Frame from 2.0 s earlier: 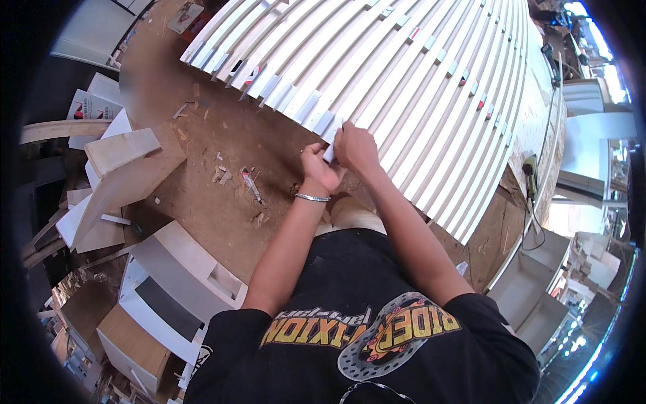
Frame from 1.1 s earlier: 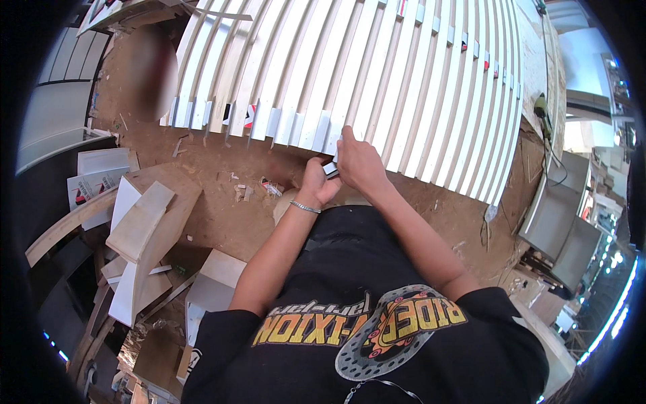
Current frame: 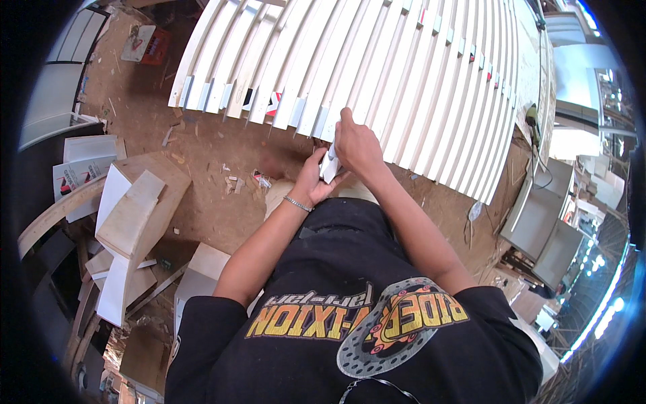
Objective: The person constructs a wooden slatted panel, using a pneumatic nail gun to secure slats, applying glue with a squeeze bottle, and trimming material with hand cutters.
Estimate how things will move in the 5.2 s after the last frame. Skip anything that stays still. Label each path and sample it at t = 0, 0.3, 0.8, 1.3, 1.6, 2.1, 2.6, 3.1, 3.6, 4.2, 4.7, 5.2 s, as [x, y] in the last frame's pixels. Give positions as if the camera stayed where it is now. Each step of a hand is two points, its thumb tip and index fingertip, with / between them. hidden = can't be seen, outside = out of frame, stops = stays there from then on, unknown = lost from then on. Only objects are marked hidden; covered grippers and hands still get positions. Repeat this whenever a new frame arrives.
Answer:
bunch of small white and grey spacer blocks: [329, 167] [320, 194] [312, 166] [306, 186] [332, 206] [433, 234] [426, 280] hidden hidden hidden hidden hidden
bunch of small white, grey and red spacer blocks: hidden hidden hidden hidden hidden hidden hidden hidden hidden [286, 109] [285, 117] [285, 153]
left hand: [325, 149]/[337, 148] [322, 160]/[339, 164] [305, 139]/[324, 141] [303, 158]/[319, 160] [332, 183]/[346, 189] [440, 223]/[437, 229] [430, 273]/[426, 279] [372, 151]/[358, 154] [306, 181]/[316, 181] [284, 130]/[303, 120] [277, 138]/[289, 136] [290, 134]/[299, 136]
right hand: [338, 126]/[347, 124] [325, 155]/[335, 151] [317, 105]/[330, 103] [308, 139]/[319, 136] [351, 169]/[356, 162] [450, 228]/[446, 220] [436, 281]/[436, 276] [430, 167]/[419, 160] [383, 196]/[377, 190] [297, 101]/[307, 97] [293, 124]/[300, 118] [276, 166]/[284, 153]

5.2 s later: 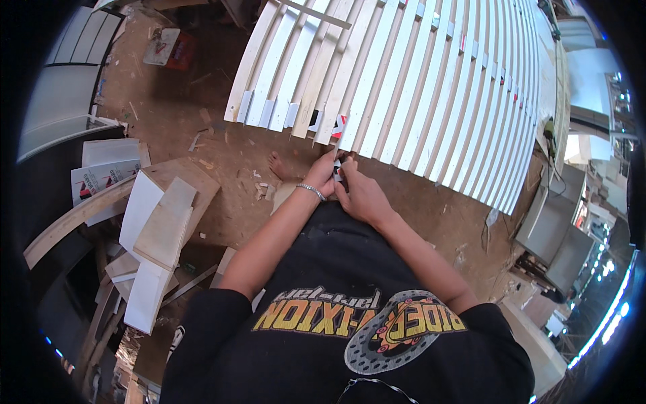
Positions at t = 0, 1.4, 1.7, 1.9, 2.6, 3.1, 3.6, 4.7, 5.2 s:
bunch of small white, grey and red spacer blocks: [338, 170] [331, 162] [329, 168] [316, 173] [314, 159] [312, 161] [299, 164] [279, 177] [276, 170]
left hand: [339, 151]/[348, 152] [327, 144]/[338, 141] [324, 148]/[337, 147] [318, 148]/[329, 151] [304, 137]/[315, 139] [305, 137]/[315, 140] [299, 138]/[312, 144] [271, 148]/[289, 155] [264, 143]/[278, 149]
right hand: [336, 185]/[343, 172] [332, 121]/[350, 115] [328, 148]/[340, 145] [306, 174]/[316, 162] [317, 114]/[322, 113] [312, 132]/[328, 117] [295, 167]/[299, 154] [273, 143]/[284, 138] [268, 101]/[283, 92]

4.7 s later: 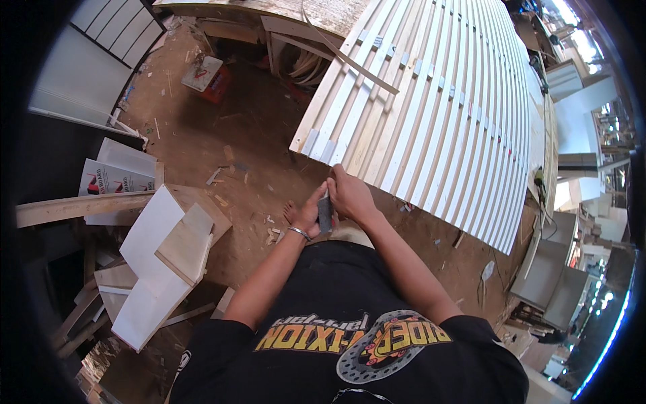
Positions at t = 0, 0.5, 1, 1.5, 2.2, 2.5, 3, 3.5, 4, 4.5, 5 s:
bunch of small white, grey and red spacer blocks: [324, 211] [319, 205] [324, 190] [319, 196] [317, 191] [316, 189] [317, 186] [311, 217] [354, 167] [466, 270] [454, 343]
left hand: [323, 183]/[336, 192] [315, 179]/[324, 186] [314, 165]/[324, 170] [313, 171]/[323, 174] [309, 164]/[319, 168] [308, 165]/[317, 167] [309, 162]/[316, 165] [297, 182]/[315, 181] [359, 174]/[349, 168] [474, 282]/[471, 268] [455, 347]/[463, 340]
right hand: [330, 177]/[337, 176] [329, 142]/[339, 137] [329, 145]/[337, 141] [321, 166]/[331, 161] [314, 136]/[323, 128] [309, 140]/[322, 134] [306, 139]/[316, 137] [298, 171]/[306, 161] [375, 168]/[368, 157] [465, 275]/[463, 266] [447, 347]/[451, 338]

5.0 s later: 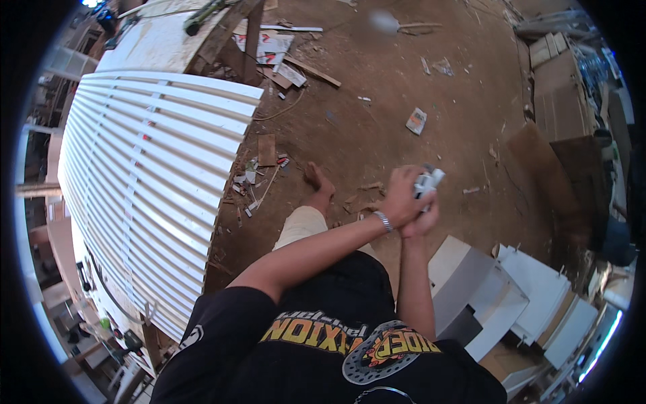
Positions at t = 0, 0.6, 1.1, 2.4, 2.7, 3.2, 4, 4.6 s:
bunch of small white, grey and red spacer blocks: [427, 184] [383, 91] [301, 57] hidden hidden hidden hidden hidden
left hand: [430, 195]/[423, 171] [386, 91]/[373, 78] [303, 46]/[291, 57] [405, 185]/[405, 187] [330, 163]/[332, 164] [314, 236]/[315, 231] [198, 268]/[183, 281] [185, 340]/[183, 343]
right hand: [433, 194]/[421, 179] [393, 97]/[380, 92] [311, 51]/[302, 59] [373, 98]/[377, 97] [354, 82]/[359, 83] [232, 84]/[240, 79] [238, 80]/[254, 66] [184, 284]/[184, 276]

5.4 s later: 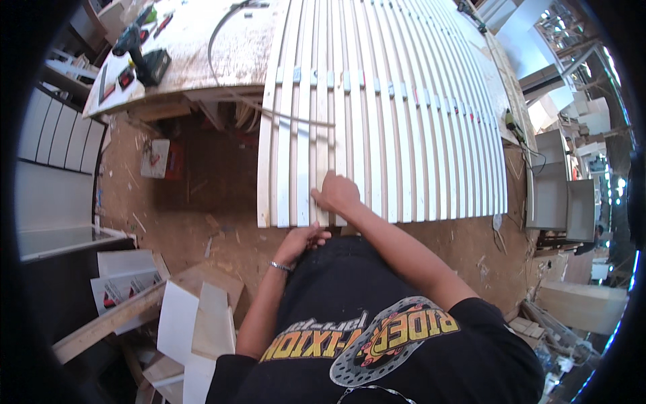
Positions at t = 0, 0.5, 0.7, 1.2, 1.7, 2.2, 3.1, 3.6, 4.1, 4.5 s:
curved grey edge banding strip: [210, 61] [210, 61] [210, 61] [210, 61] [210, 40] [176, 19] [200, 17] [180, 32] stops
left hand: [318, 223]/[326, 234] [317, 220]/[326, 230] [317, 220]/[326, 229] [325, 226]/[329, 235] [287, 111]/[282, 132] [208, 117]/[212, 114] [210, 73]/[187, 79] [287, 90]/[285, 70] [270, 84]/[279, 64] [274, 88]/[282, 62]
right hand: [314, 190]/[332, 184] [311, 189]/[328, 180] [313, 189]/[328, 178] [312, 188]/[330, 178] [310, 189]/[329, 179] [307, 191]/[323, 186] [320, 201]/[333, 199] [308, 180]/[319, 180] [307, 175]/[312, 180] [310, 170]/[315, 179]

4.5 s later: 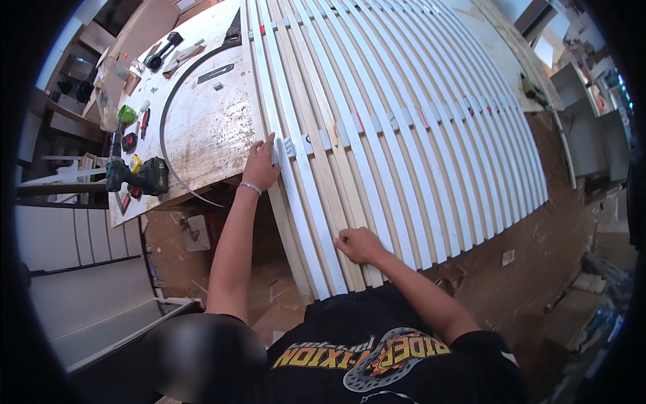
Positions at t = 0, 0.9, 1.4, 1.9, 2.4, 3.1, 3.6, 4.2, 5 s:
long bare wooden slat: [313, 131] [313, 131] [313, 131] [313, 131] [304, 133] [318, 138] [350, 134] hidden [313, 45]
left hand: [275, 165]/[272, 135] [288, 217]/[284, 216] [291, 212]/[287, 217] [304, 210]/[295, 214] [301, 211]/[293, 216] stops
right hand: [336, 241]/[344, 245] [395, 212]/[399, 205] [345, 255]/[356, 238] [346, 244]/[366, 224] [346, 245]/[364, 231] [345, 233]/[364, 222] [358, 224]/[376, 211] unknown

